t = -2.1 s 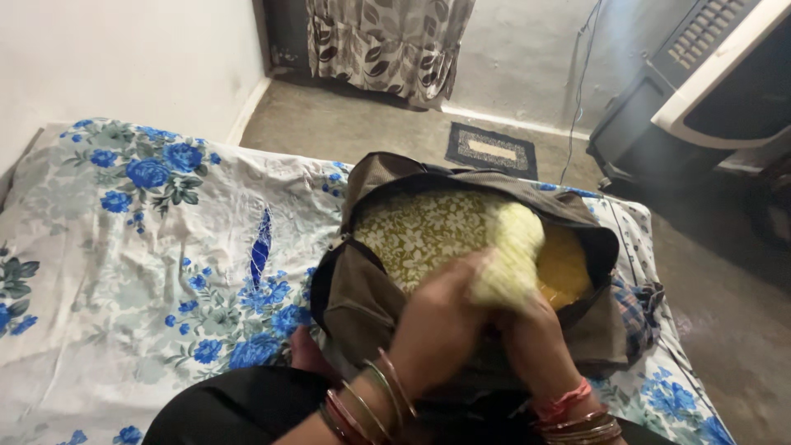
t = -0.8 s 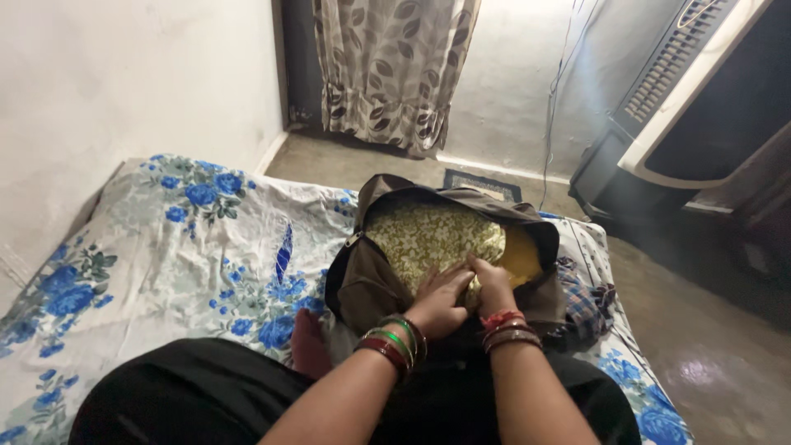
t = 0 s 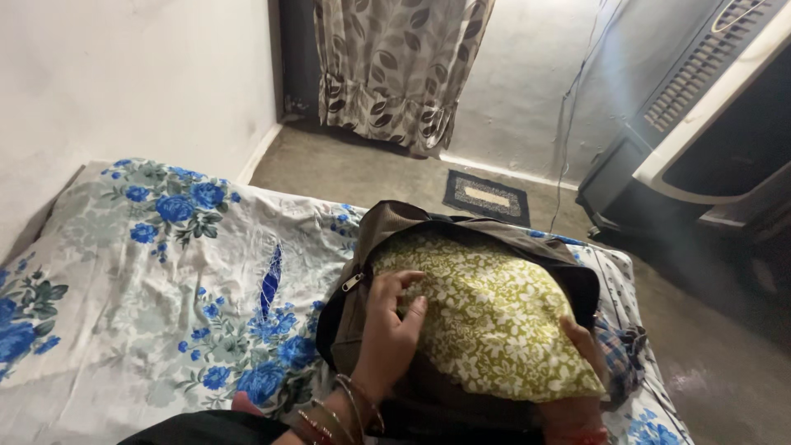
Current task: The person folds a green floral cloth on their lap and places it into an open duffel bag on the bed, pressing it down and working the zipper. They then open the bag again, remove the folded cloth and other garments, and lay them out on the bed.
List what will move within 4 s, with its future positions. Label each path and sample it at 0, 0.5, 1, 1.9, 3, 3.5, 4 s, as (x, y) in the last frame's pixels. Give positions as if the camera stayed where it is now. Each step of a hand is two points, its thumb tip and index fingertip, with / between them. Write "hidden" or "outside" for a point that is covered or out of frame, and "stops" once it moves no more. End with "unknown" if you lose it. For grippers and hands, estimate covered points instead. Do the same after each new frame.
green floral cloth: (488, 316) (441, 325) (432, 347) (441, 344) (287, 285) (205, 262) (170, 255)
left hand: (426, 302)/(419, 275) (419, 311)/(441, 298) (401, 302)/(437, 302) (361, 286)/(373, 296) (221, 269)/(176, 228) (143, 256)/(123, 225) (172, 274)/(144, 243)
right hand: (591, 320)/(572, 298) (396, 351)/(400, 293) (567, 308)/(556, 298) (516, 362)/(510, 313) (321, 273)/(336, 235) (231, 273)/(243, 236) (228, 286)/(244, 258)

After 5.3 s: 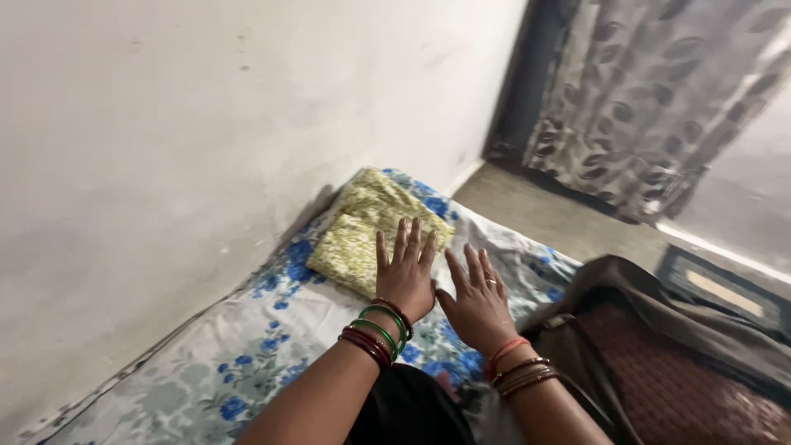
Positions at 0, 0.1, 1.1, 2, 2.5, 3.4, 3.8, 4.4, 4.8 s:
maroon patterned garment: (674, 383) (674, 383) (674, 383) (673, 362) (688, 368) (685, 394) (666, 397) (663, 392) (677, 413)
left hand: (433, 279)/(432, 230) (470, 286)/(469, 232) outside/(685, 364) (676, 402)/(674, 358) (693, 428)/(678, 375) (612, 353)/(645, 370) (576, 315)/(640, 341) (599, 345)/(624, 362) (619, 366)/(626, 373)
right hand: (439, 291)/(451, 250) (477, 295)/(482, 252) outside/(702, 381) (727, 426)/(701, 428) (714, 393)/(682, 380) (644, 431)/(629, 430) (754, 426)/(718, 397) (728, 432)/(703, 411) outside/(737, 442)

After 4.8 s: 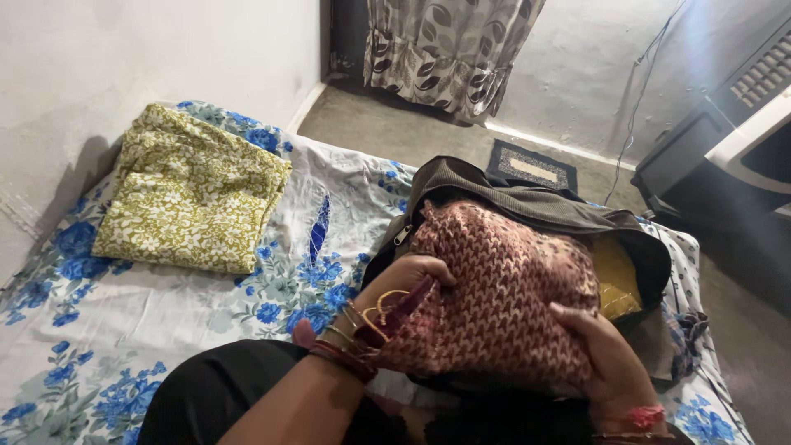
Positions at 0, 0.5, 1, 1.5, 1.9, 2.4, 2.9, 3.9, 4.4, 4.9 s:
maroon patterned garment: (494, 294) (502, 305) (328, 225) (338, 208) (329, 222) (316, 223) stops
left hand: (448, 270)/(455, 274) (445, 263)/(466, 242) (275, 203)/(278, 189) (285, 211)/(275, 205) (330, 250)/(330, 227) (348, 220)/(351, 212) (398, 288)/(391, 285) (395, 228)/(382, 260) (358, 166)/(360, 183) (391, 189)/(387, 188)
right hand: (559, 303)/(537, 300) (574, 324)/(558, 297) (354, 238)/(364, 215) (362, 239)/(396, 224) (335, 275)/(345, 240) (346, 250)/(342, 212) (419, 275)/(409, 260) (384, 266)/(391, 243) (346, 227)/(343, 216) (369, 242)/(363, 226)

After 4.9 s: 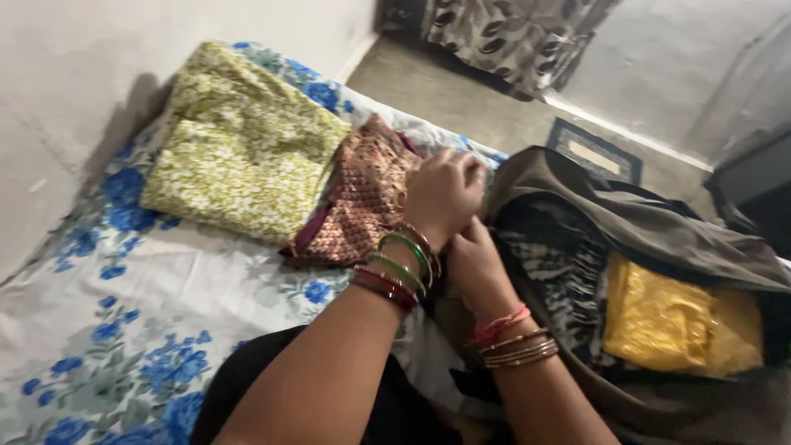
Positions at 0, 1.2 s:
left hand: (479, 171)/(472, 169) (530, 278)/(516, 239)
right hand: (441, 227)/(435, 207) (562, 330)/(598, 260)

